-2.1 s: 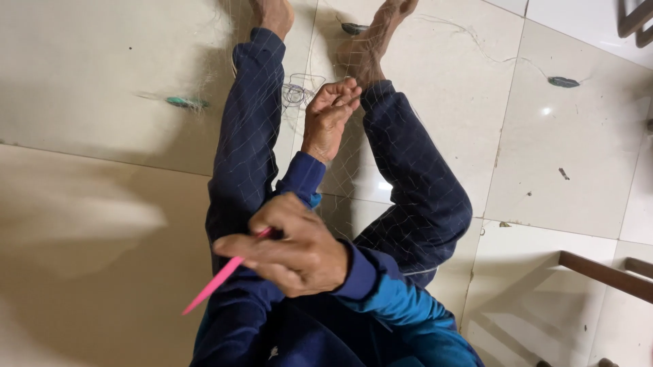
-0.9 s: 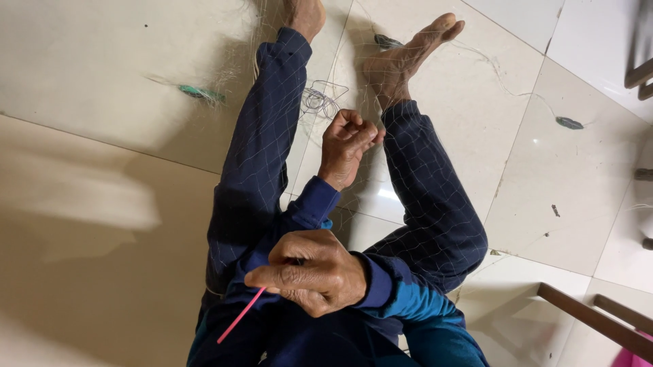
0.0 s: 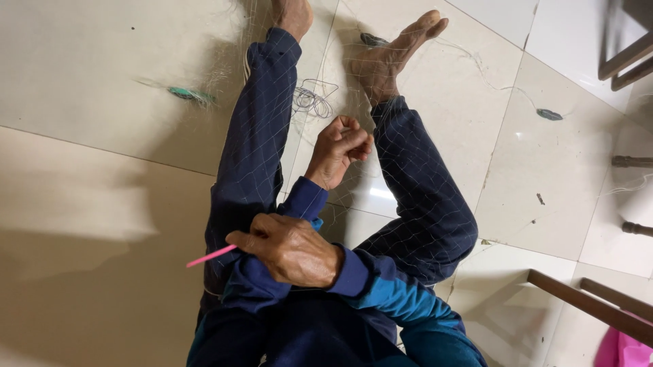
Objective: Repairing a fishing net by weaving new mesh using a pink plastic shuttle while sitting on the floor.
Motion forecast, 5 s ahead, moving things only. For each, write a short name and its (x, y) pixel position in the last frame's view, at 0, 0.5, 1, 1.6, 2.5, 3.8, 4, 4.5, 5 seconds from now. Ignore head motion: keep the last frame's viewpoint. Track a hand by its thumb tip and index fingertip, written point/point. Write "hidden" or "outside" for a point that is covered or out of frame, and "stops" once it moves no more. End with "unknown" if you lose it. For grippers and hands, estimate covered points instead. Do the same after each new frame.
pink plastic netting shuttle: (233, 248) (255, 248) (389, 157) (294, 184) (238, 196) (189, 155) (181, 159) (360, 83) (396, 149)
left hand: (363, 130)/(355, 128) (361, 133)/(354, 128) (361, 131)/(351, 126) (349, 138)/(352, 126) (343, 135)/(341, 125) (357, 131)/(345, 121) (354, 127)/(343, 123) (360, 130)/(345, 125) (370, 129)/(349, 124)
right hand: (253, 240)/(232, 239) (290, 219)/(263, 226) (393, 162)/(388, 149) (309, 171)/(294, 166) (260, 197)/(253, 193) (216, 161)/(192, 154) (208, 161)/(183, 156) (365, 111)/(354, 110) (397, 155)/(392, 144)

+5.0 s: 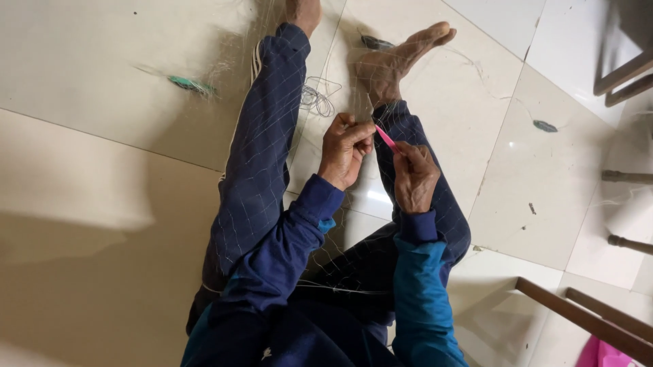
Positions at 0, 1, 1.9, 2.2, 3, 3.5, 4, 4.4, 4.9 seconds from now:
pink plastic netting shuttle: (397, 150) (437, 154) (256, 258) (409, 136) (365, 143) (429, 155) (611, 101) (551, 136) (523, 148)
thin nylon fishing net: (357, 168) (360, 171) (375, 174) (365, 172) (365, 176) (365, 175) (366, 175) (367, 153) (367, 153)
left hand: (373, 129)/(351, 123) (372, 134)/(354, 129) (367, 146)/(371, 121) (361, 139)/(368, 105) (371, 142)/(376, 109) (369, 153)/(386, 111) (369, 154)/(378, 113) (349, 129)/(354, 109) (390, 231)/(406, 229)
right hand: (398, 156)/(393, 145) (417, 160)/(416, 150) (264, 249)/(253, 253) (425, 135)/(408, 135) (368, 150)/(368, 139) (420, 153)/(412, 150) (638, 104)/(652, 86) (555, 137)/(550, 137) (526, 144)/(524, 145)

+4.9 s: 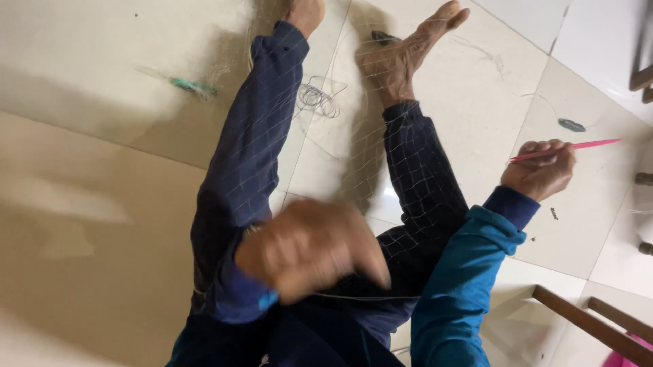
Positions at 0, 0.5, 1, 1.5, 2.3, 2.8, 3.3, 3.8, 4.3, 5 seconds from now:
pink plastic netting shuttle: (566, 149) (591, 150) (590, 145) (586, 144) (403, 132) (364, 123) (588, 38) (566, 18) (479, 37) (385, 46)
thin nylon fishing net: (349, 166) (349, 166) (353, 155) (354, 153) (322, 163) (324, 164) (335, 162) (346, 165) (356, 170) (357, 169)
left hand: (387, 257)/(406, 257) (365, 204)/(376, 191) (352, 102)/(353, 119) (346, 92)/(351, 104) (343, 121)/(345, 130) (339, 119)/(345, 129) (352, 141)/(355, 119) (371, 140)/(370, 119) (356, 134)/(363, 128) (361, 124)/(363, 116)
right hand: (571, 144)/(568, 145) (602, 146)/(596, 145) (602, 144)/(597, 141) (597, 142)/(590, 142) (410, 134)/(400, 130) (363, 128)/(356, 116) (590, 34)/(592, 32) (574, 15)/(568, 16) (480, 46)/(471, 38) (373, 74)/(365, 65)

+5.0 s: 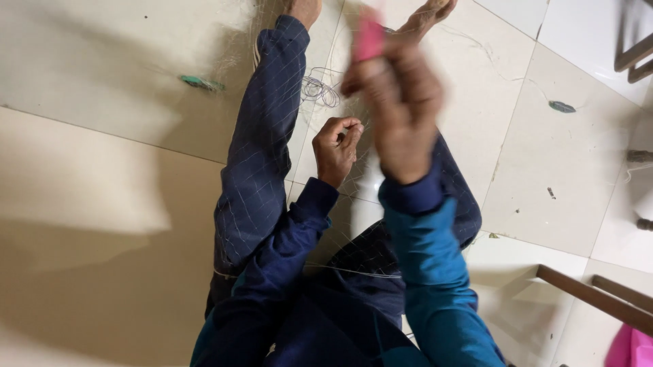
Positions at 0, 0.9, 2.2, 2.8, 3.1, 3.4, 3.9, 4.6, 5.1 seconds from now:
pink plastic netting shuttle: (368, 43) (240, 151) (394, 136) (367, 113) (319, 214) (267, 267) (268, 262) (248, 258) (289, 216)
left hand: (354, 127)/(355, 120) (355, 121)/(356, 119) (364, 126)/(362, 123) (368, 128)/(365, 130) (365, 131)/(366, 134) (361, 132)/(362, 137) (351, 137)/(353, 130) (362, 140)/(365, 139) (356, 129)/(363, 131)
right hand: (361, 65)/(355, 59) (235, 153)/(237, 153) (394, 137)/(388, 132) (363, 116)/(361, 113) (340, 217)/(320, 212) (287, 263)/(253, 264) (281, 258)/(257, 257) (256, 255)/(238, 253) (314, 209)/(292, 201)

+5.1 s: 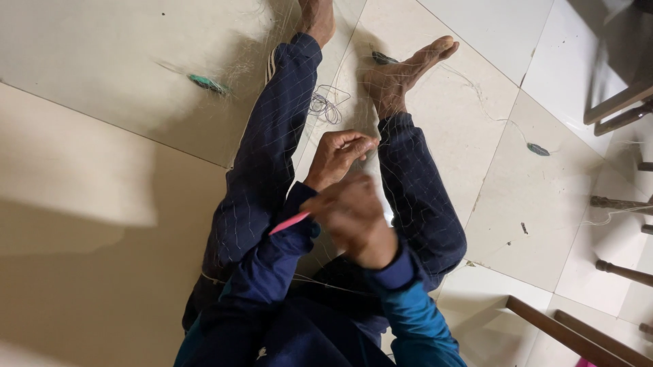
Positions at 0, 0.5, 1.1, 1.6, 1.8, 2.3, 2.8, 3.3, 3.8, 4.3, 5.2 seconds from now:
pink plastic netting shuttle: (308, 213) (401, 139) (370, 140) (360, 172) (348, 200) (335, 230) (442, 272) (572, 221) (574, 190) (544, 142) (411, 118)
thin nylon fishing net: (357, 169) (360, 175) (361, 175) (360, 176) (364, 173) (366, 175) (365, 174) (367, 177) (370, 181) (355, 175) (366, 178)
left hand: (368, 142)/(373, 145) (365, 123)/(370, 130) (364, 126)/(367, 134) (371, 137)/(374, 141) (376, 139)/(379, 143) (375, 138)/(377, 143) (375, 151)/(378, 146) (374, 157)/(368, 154) (369, 159)/(376, 157) (354, 154)/(366, 145) (379, 157)/(385, 154)
right hand: (334, 209)/(311, 199) (408, 137)/(401, 136) (396, 138)/(383, 133) (361, 165)/(358, 167) (344, 199)/(343, 198) (331, 221)/(327, 222) (427, 260)/(433, 262) (552, 212)/(576, 216) (564, 192)/(587, 189) (531, 148)/(530, 133) (434, 112)/(412, 116)

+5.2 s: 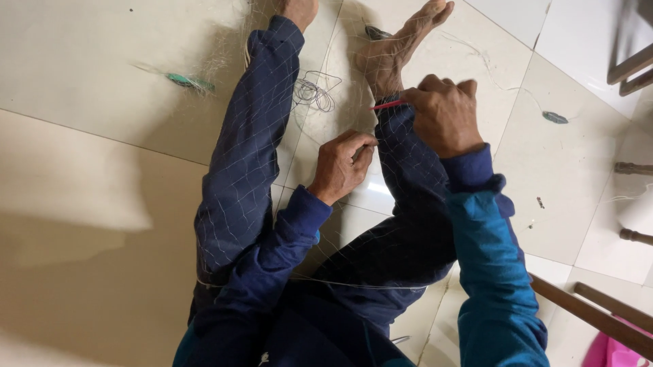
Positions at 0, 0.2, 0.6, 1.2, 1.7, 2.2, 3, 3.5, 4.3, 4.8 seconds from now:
pink plastic netting shuttle: (402, 102) (395, 100) (370, 107) (254, 172) (245, 176) (239, 164) (399, 80) (400, 135) (383, 117) (289, 231)
left hand: (368, 148)/(374, 145) (365, 151)/(373, 144) (363, 153)/(361, 143) (357, 140)/(359, 130) (368, 130)/(370, 123) (364, 124)/(367, 119) (369, 125)/(371, 121) (372, 123)/(372, 120) (380, 130)/(382, 128) (376, 131)/(378, 130)
right hand: (427, 94)/(403, 99) (417, 91)/(398, 97) (378, 106)/(368, 103) (266, 164)/(248, 164) (254, 171)/(241, 172) (249, 164)/(238, 158) (400, 80)/(394, 74) (401, 137)/(396, 128) (375, 116)/(373, 115) (288, 233)/(279, 233)

